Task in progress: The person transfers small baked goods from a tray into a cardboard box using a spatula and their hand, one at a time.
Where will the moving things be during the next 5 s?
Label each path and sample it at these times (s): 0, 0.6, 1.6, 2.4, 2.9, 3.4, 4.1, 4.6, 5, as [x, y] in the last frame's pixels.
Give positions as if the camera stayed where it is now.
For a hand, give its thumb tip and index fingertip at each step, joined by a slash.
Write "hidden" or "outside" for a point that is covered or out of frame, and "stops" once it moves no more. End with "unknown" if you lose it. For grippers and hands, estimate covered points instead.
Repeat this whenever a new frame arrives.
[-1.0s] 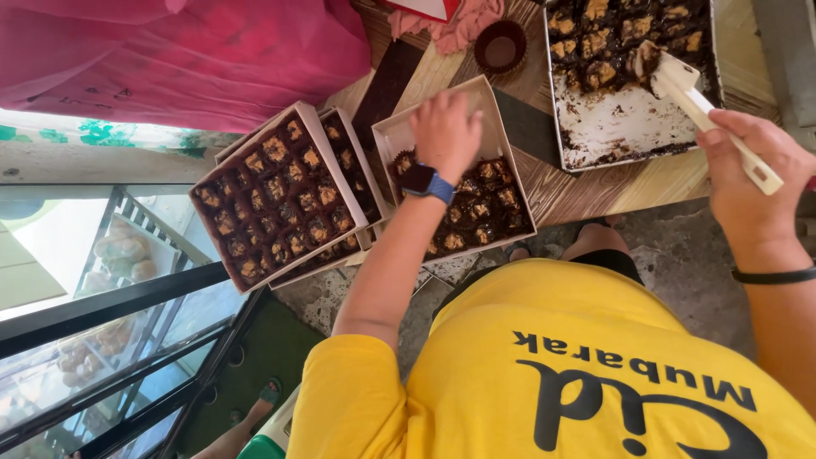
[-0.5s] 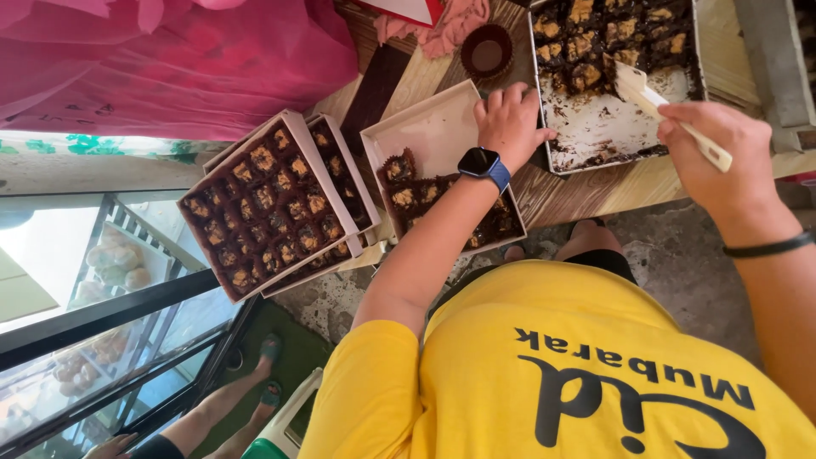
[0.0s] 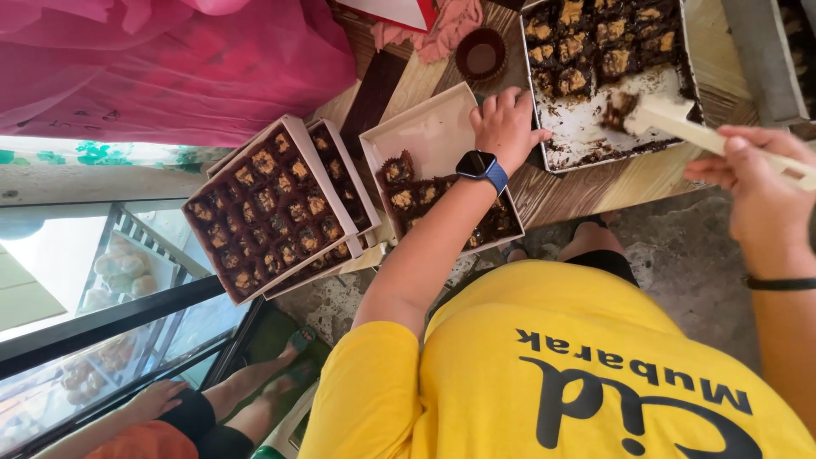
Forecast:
white plastic spatula: [708, 138] [645, 119] [671, 119] [681, 122] [733, 93] [741, 90] [746, 57] [750, 132] [697, 126]
nut-topped brownie square: [573, 82] [563, 80] [573, 79] [542, 95] [468, 109] hidden hidden hidden hidden
brown paper cup liner: hidden hidden [522, 61] [535, 100] [464, 111] hidden hidden hidden hidden
left hand: [548, 134]/[528, 98] [494, 53]/[480, 44] [505, 66]/[506, 33] [540, 123]/[530, 77] [473, 110]/[466, 93] [472, 133]/[455, 111] [471, 51]/[447, 45] [447, 59]/[457, 59] [533, 50]/[538, 35]
right hand: [725, 140]/[714, 135] [671, 128]/[663, 118] [714, 124]/[700, 118] [697, 112]/[683, 110] [775, 234]/[732, 161] [773, 204]/[742, 153] [770, 50]/[764, 41] [792, 134]/[774, 129] [712, 132]/[705, 127]

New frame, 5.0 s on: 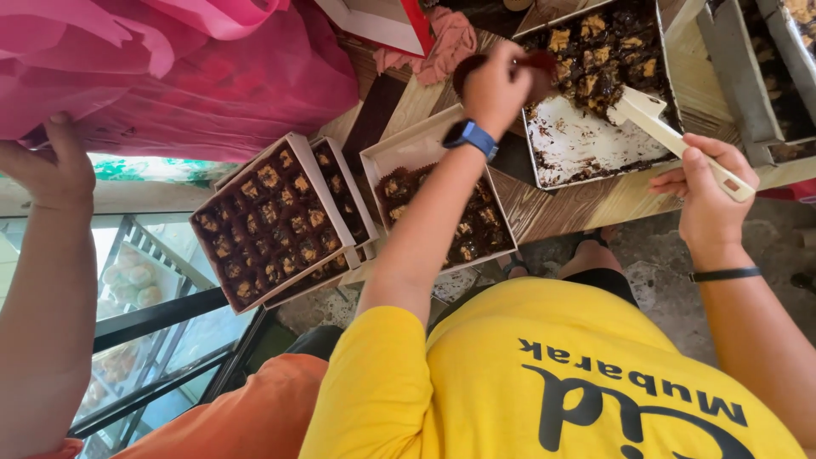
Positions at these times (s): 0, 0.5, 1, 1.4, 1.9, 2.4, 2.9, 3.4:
white plastic spatula: [673, 142] [694, 145] [714, 156] [711, 138] [686, 109] [664, 113] [688, 110] [670, 142]
nut-topped brownie square: [590, 88] [609, 83] [613, 98] [592, 101] [545, 103] [523, 121] [470, 129] hidden
brown paper cup liner: [535, 74] [596, 122] [478, 74] [471, 76] [539, 115] [520, 128] [473, 130] hidden
left hand: [519, 71]/[524, 57] [593, 104]/[601, 94] [459, 68]/[454, 63] [453, 72]/[449, 66] [540, 135]/[528, 85] [530, 148]/[508, 116] [468, 133]/[462, 122] [474, 118]/[460, 161]
right hand: [687, 147]/[681, 142] [723, 149]/[711, 146] [754, 163]/[741, 159] [759, 140]/[745, 139] [729, 104]/[712, 104] [671, 103]/[661, 105] [730, 107]/[704, 103] [734, 158]/[720, 148]

